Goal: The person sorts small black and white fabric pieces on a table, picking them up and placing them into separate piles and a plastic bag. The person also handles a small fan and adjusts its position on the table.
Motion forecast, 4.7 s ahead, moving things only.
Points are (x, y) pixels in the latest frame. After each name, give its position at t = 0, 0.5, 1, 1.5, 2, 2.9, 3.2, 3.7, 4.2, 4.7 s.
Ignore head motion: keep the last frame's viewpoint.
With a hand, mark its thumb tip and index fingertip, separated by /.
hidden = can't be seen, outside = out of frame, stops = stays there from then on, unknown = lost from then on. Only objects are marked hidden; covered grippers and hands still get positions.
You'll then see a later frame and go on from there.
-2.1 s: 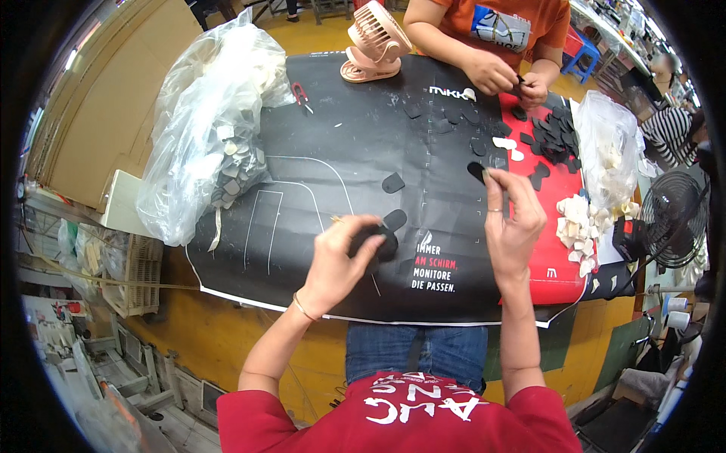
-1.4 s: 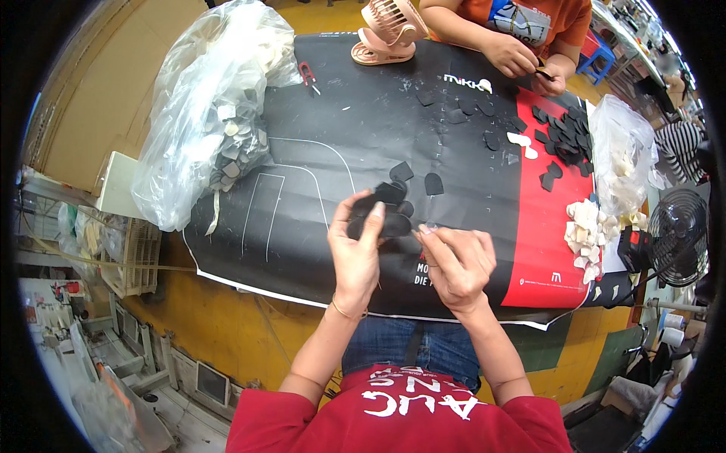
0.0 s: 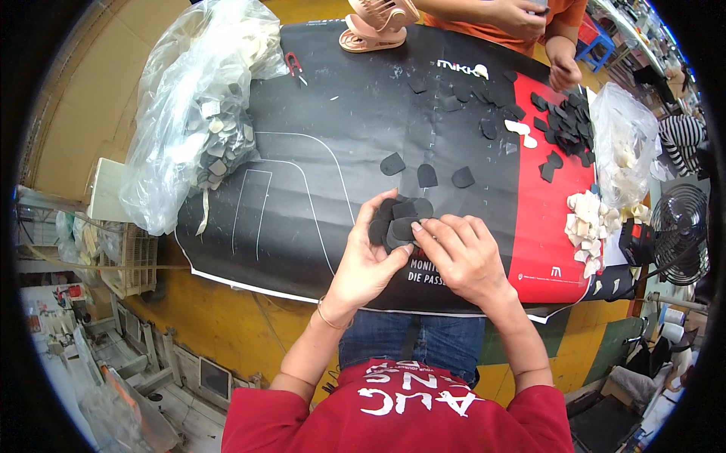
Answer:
bunch of black fabric pieces: (397, 221) (391, 228) (401, 224) (384, 212) (315, 198) (305, 192) stops
black rounded fabric piece: (403, 230) (458, 205) stops
black rounded fabric piece: hidden hidden hidden (421, 249) (483, 231) stops
black rounded fabric piece: hidden hidden hidden hidden (469, 235) (423, 233) stops
black rounded fabric piece: hidden hidden hidden hidden hidden hidden hidden (364, 193) (402, 214) (480, 226)
left hand: (413, 248)/(396, 190) (403, 255)/(392, 200) (407, 233)/(398, 200) (388, 213)/(372, 188) (321, 200)/(303, 174) (428, 264)/(433, 248) (365, 221)/(361, 203) (360, 215)/(363, 196) (379, 235)/(391, 215) (360, 236)/(373, 226)
right hand: (429, 247)/(420, 225) (474, 208)/(475, 204) (420, 254)/(430, 242) (437, 258)/(443, 253) (501, 233)/(498, 235) (494, 224)/(508, 236) (442, 211)/(453, 212) (377, 206)/(382, 197) (404, 227)/(411, 214) (479, 257)/(487, 246)

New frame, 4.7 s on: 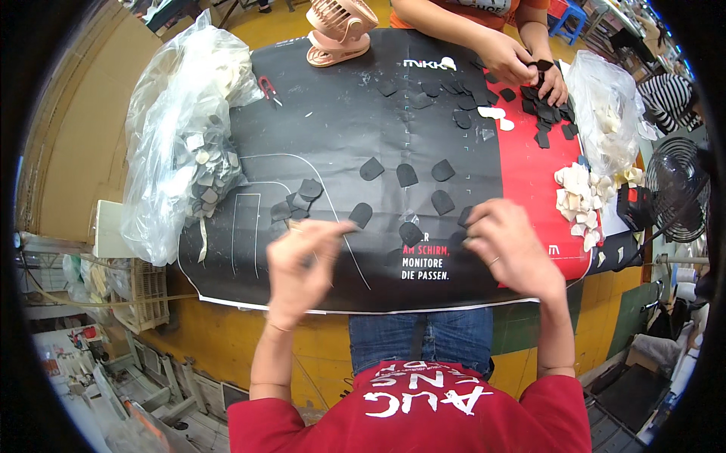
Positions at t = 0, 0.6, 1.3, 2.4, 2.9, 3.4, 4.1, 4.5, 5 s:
bunch of black fabric pieces: (296, 203) (296, 203) (296, 203) (296, 203) (296, 203) (296, 203) (305, 195) (312, 204) (320, 202)
black rounded fabric piece: (466, 216) (474, 196) stops
black rounded fabric piece: hidden (435, 237) (494, 172) (488, 173) stops
black rounded fabric piece: hidden hidden hidden (351, 198) (351, 207) (370, 125) (359, 139) stops
left hand: (347, 242)/(358, 231) (428, 246)/(431, 226) (407, 198)/(406, 182) (358, 203)/(356, 179) (356, 224)/(320, 163) (337, 208)/(305, 156) (312, 201)/(297, 182) (321, 223)/(315, 218) (372, 261)/(352, 233)
right hand: (469, 247)/(476, 235) (446, 237)/(448, 221) (504, 162)/(506, 160) (391, 221)/(383, 199) (380, 219)/(372, 199) (382, 131)/(390, 128) (335, 190)/(340, 177) (323, 194)/(322, 192) (334, 178)/(335, 174)

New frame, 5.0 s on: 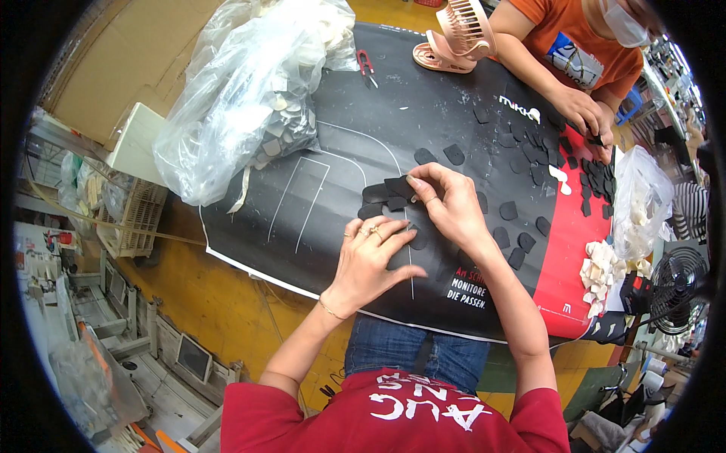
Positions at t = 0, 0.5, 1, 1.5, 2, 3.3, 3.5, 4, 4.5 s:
bunch of black fabric pieces: (385, 197) (378, 207) (349, 194) (368, 210) (348, 221) (371, 252) (370, 241) (366, 231) (380, 236)
black rounded fabric piece: hidden (384, 197) (392, 169) (386, 178) stops
black rounded fabric piece: hidden hidden hidden (372, 206) (389, 196) (388, 195) (395, 199) stops
left hand: (418, 270)/(410, 238) (370, 189)/(382, 205) (341, 184)/(353, 191) (365, 215)/(367, 182) (353, 217)/(349, 202) (374, 258)/(378, 243) (371, 249)/(374, 236) (376, 243)/(369, 202) (386, 242)/(363, 191)
right hand: (413, 180)/(412, 176) (399, 202)/(394, 188) (412, 201)/(399, 182) (387, 216)/(387, 204) (399, 183)/(403, 174) (389, 203)/(405, 186) (396, 203)/(403, 194) (411, 219)/(403, 198) (405, 234)/(402, 210)

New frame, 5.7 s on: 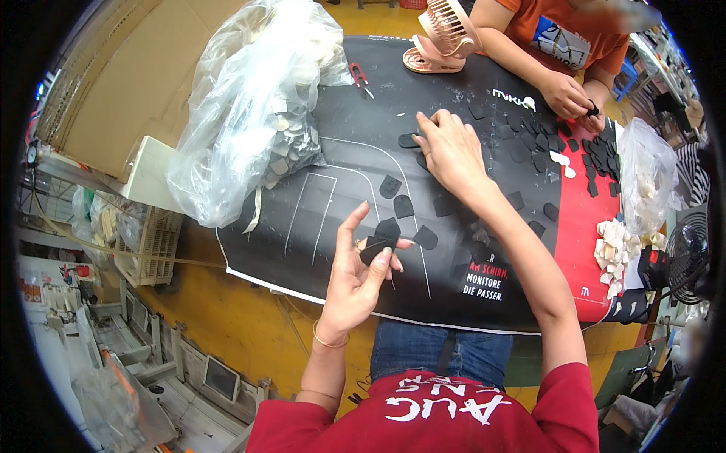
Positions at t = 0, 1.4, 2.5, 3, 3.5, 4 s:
bunch of black fabric pieces: (381, 240) (359, 243) (300, 209) (286, 201) hidden hidden
left hand: (391, 250)/(365, 204) (368, 252)/(373, 252) (307, 194)/(301, 191) (292, 187)/(286, 184) unknown
right hand: (417, 133)/(420, 123) (377, 225)/(384, 228) (626, 306)/(631, 300) (638, 290)/(640, 276) (643, 273)/(651, 257) (649, 270)/(649, 276)

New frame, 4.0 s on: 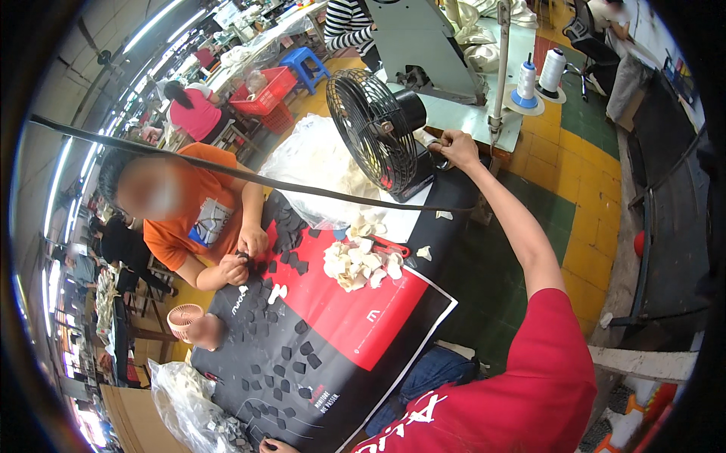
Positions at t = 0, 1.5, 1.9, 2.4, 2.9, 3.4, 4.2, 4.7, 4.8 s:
left hand: (261, 436)/(257, 438) (258, 437)/(256, 440) (255, 432)/(251, 435) (253, 432)/(250, 435) (246, 428)/(243, 430) (247, 431)/(244, 432) (262, 441)/(262, 442) (269, 435)/(268, 436) (268, 433)/(268, 434)
right hand: (433, 147)/(441, 145) (444, 144)/(443, 147) (432, 147)/(430, 149) (425, 144)/(403, 133) (415, 152)/(403, 142) (429, 153)/(427, 137) (429, 142)/(431, 109) (433, 114)/(426, 106) (439, 106)/(429, 99)

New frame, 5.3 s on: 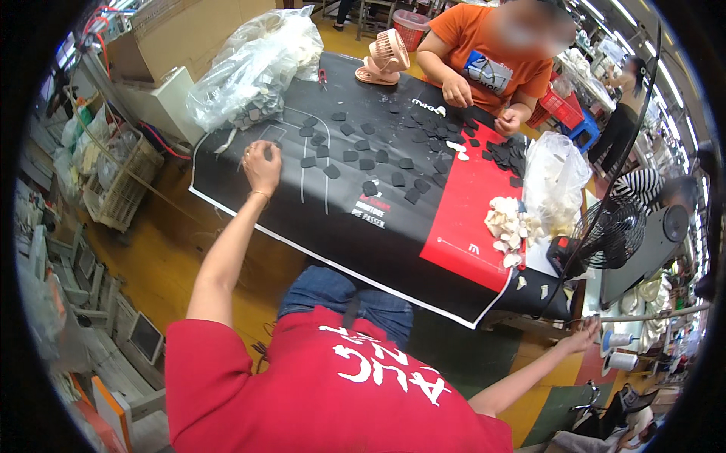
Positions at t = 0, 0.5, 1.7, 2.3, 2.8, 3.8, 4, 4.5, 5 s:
pile of white fabric pieces: (506, 224) (506, 224) (506, 224) (506, 208) stops
white fabric piece: hidden hidden (509, 260) (493, 245) (461, 229) hidden hidden (464, 217) (464, 217)
white fabric piece: hidden hidden hidden hidden hidden (483, 251) (491, 254) (458, 223) (477, 242)
white fabric piece: hidden hidden hidden (488, 240) (488, 240) (489, 235) (490, 233) (458, 224) (456, 216)
left hand: (274, 147)/(270, 146) (268, 148)/(269, 144) (454, 244)/(475, 234) (485, 220)/(505, 211) (456, 230)/(456, 227) (483, 243)/(480, 239) (483, 239)/(481, 236) (449, 229)/(455, 220) (447, 224)/(450, 219)
right hand: (596, 322)/(598, 317) (520, 305)/(520, 300) (503, 250)/(509, 250) (496, 255)/(504, 260) (481, 245)/(486, 244) (485, 257)/(489, 256) (491, 258)/(496, 258) (456, 233)/(459, 232) (480, 248)/(482, 249)

